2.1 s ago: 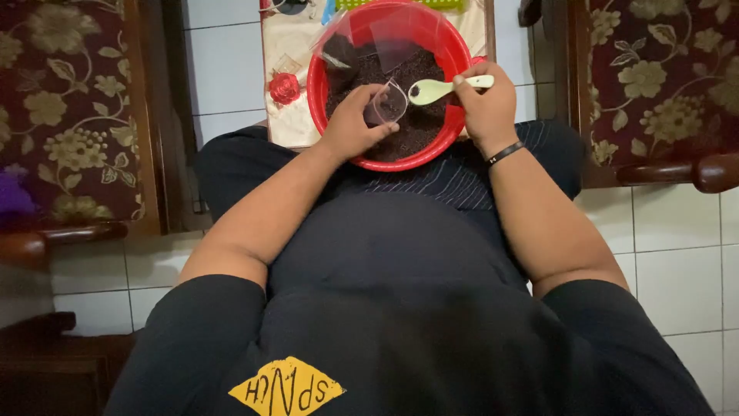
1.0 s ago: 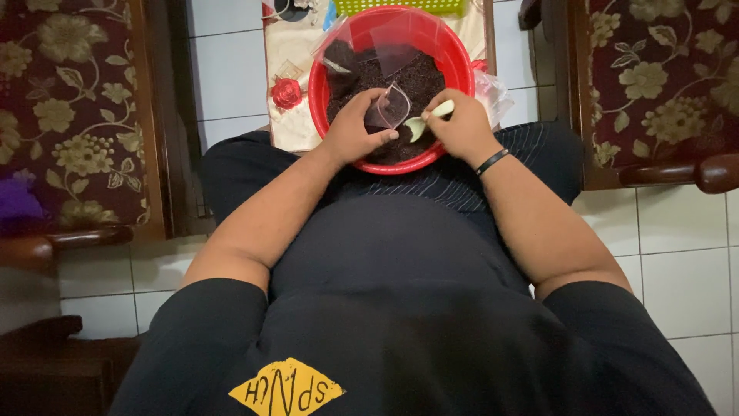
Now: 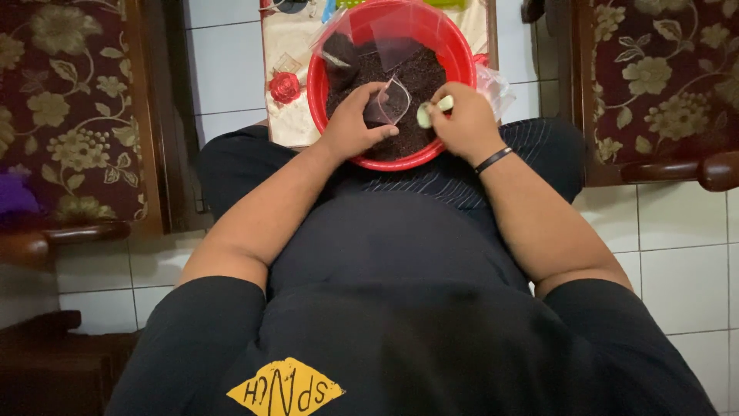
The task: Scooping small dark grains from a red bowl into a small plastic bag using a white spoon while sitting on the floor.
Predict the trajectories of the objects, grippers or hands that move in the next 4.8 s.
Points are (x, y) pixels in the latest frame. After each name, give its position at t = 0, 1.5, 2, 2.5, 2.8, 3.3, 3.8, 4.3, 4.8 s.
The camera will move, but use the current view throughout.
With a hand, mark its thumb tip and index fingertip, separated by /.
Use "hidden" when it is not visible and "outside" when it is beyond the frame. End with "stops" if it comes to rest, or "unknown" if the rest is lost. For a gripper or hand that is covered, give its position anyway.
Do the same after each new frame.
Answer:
white plastic spoon: (434, 109) (433, 113) (438, 93) (432, 108) (431, 114) (451, 87) (427, 115) (447, 94) (450, 89)
right hand: (431, 107)/(435, 105) (433, 103)/(439, 96) (447, 91)/(448, 89) (431, 108)/(433, 106) (428, 111)/(433, 103) (466, 80)/(466, 80) (424, 117)/(421, 114) (455, 81)/(457, 83) (453, 85)/(453, 83)

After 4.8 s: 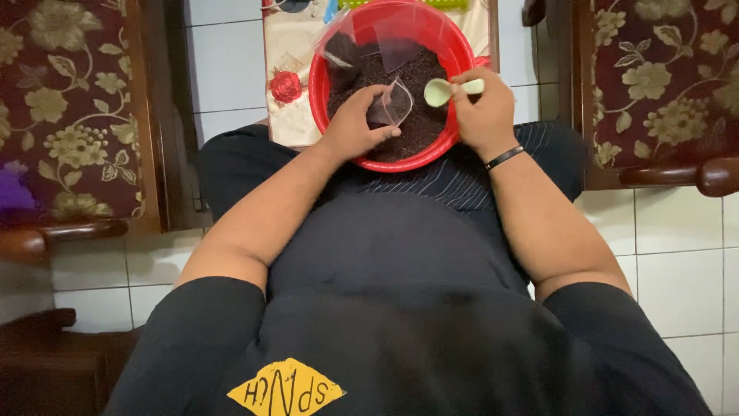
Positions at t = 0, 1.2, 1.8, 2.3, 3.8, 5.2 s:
white plastic spoon: (451, 90) (445, 91) (428, 116) (457, 87) (458, 85) (462, 81)
right hand: (455, 86)/(455, 85) (455, 89)/(454, 87) (424, 117)/(424, 109) (473, 74)/(475, 77) (476, 73)/(476, 75) (483, 73)/(480, 73)

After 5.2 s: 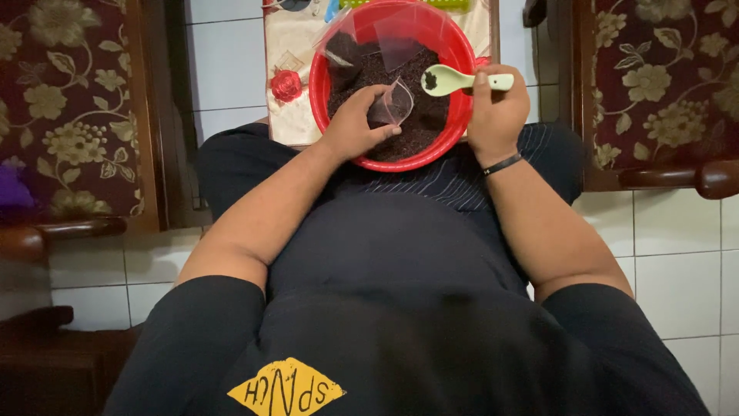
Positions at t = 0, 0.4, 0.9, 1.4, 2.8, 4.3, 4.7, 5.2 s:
white plastic spoon: (463, 81) (453, 86) (434, 110) (450, 81) (446, 85) (458, 79) (434, 106) (432, 109)
small clear plastic bag: (391, 105) (391, 105) (391, 105) (391, 105) (391, 106) (390, 105) (383, 106) (377, 110)
left hand: (398, 129)/(394, 91) (399, 129)/(392, 89) (401, 131)/(391, 88) (399, 129)/(393, 90) (398, 129)/(393, 89) (398, 130)/(393, 90) (395, 126)/(388, 92) (384, 124)/(376, 101)
right hand: (484, 73)/(481, 74) (455, 85)/(452, 84) (435, 102)/(435, 94) (467, 77)/(466, 76) (465, 85)/(462, 81) (468, 72)/(467, 73) (435, 97)/(437, 89) (435, 106)/(433, 96)

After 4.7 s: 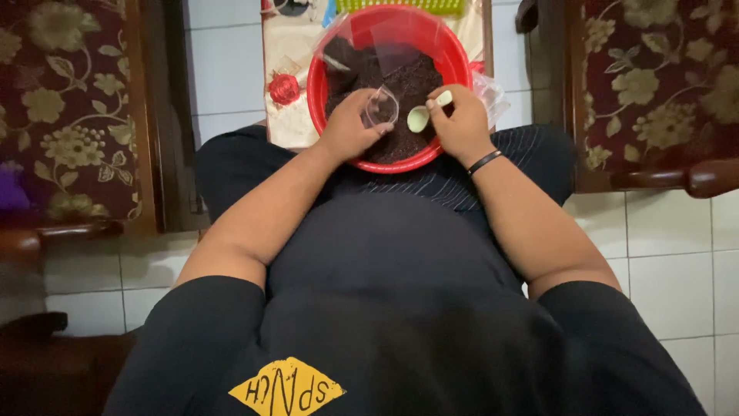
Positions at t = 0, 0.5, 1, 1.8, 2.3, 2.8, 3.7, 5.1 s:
white plastic spoon: (430, 110) (427, 113) (429, 112) (422, 113) (441, 109) (417, 115) (455, 77) (450, 83)
left hand: (391, 129)/(384, 96) (380, 127)/(373, 105) (380, 130)/(371, 93) (371, 134)/(369, 99) (384, 123)/(376, 98) (385, 127)/(377, 97) (391, 131)/(387, 94) (388, 136)/(384, 98)
right hand: (430, 101)/(431, 93) (431, 110)/(428, 100) (433, 109)/(429, 101) (418, 114)/(420, 109) (437, 107)/(441, 100) (416, 119)/(416, 109) (462, 77)/(463, 75) (457, 83)/(457, 79)

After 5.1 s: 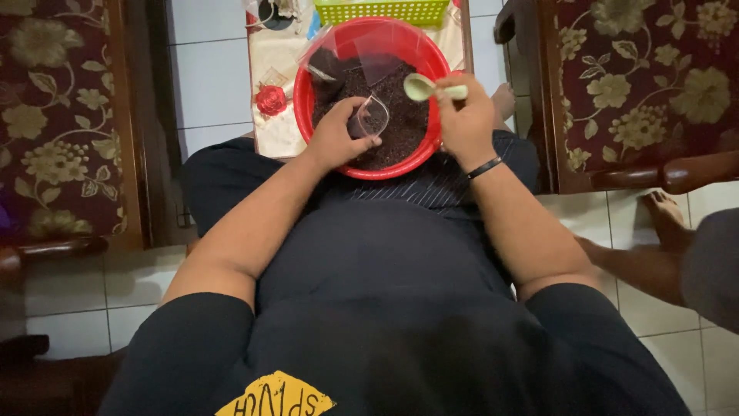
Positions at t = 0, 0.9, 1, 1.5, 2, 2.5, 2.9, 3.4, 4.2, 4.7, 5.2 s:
white plastic spoon: (433, 90) (434, 90) (421, 97) (407, 132) (433, 100) (420, 114) (406, 127) (424, 98) (412, 119) (433, 93) (405, 129)
right hand: (440, 90)/(439, 86) (451, 84)/(451, 80) (428, 92)/(430, 83) (402, 139)/(400, 132) (450, 89)/(448, 88) (417, 119)/(415, 111) (407, 125)/(407, 117) (434, 96)/(434, 93) (421, 112)/(421, 104) (438, 94)/(438, 90) (404, 130)/(402, 121)

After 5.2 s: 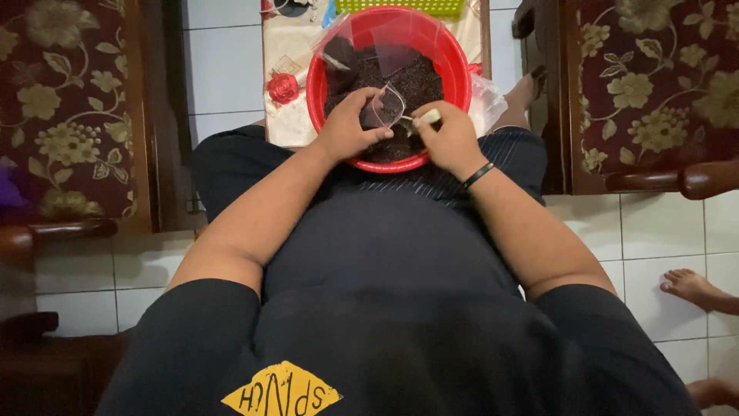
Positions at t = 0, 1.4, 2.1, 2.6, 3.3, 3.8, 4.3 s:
white plastic spoon: (418, 121) (436, 101) (422, 114) (431, 101) (418, 121) (436, 99) (436, 100)
right hand: (417, 122)/(415, 113) (449, 93)/(446, 88) (419, 120)/(417, 111) (440, 94)/(440, 88) (414, 127)/(411, 117) (444, 91)/(442, 87) (440, 99)/(437, 91)

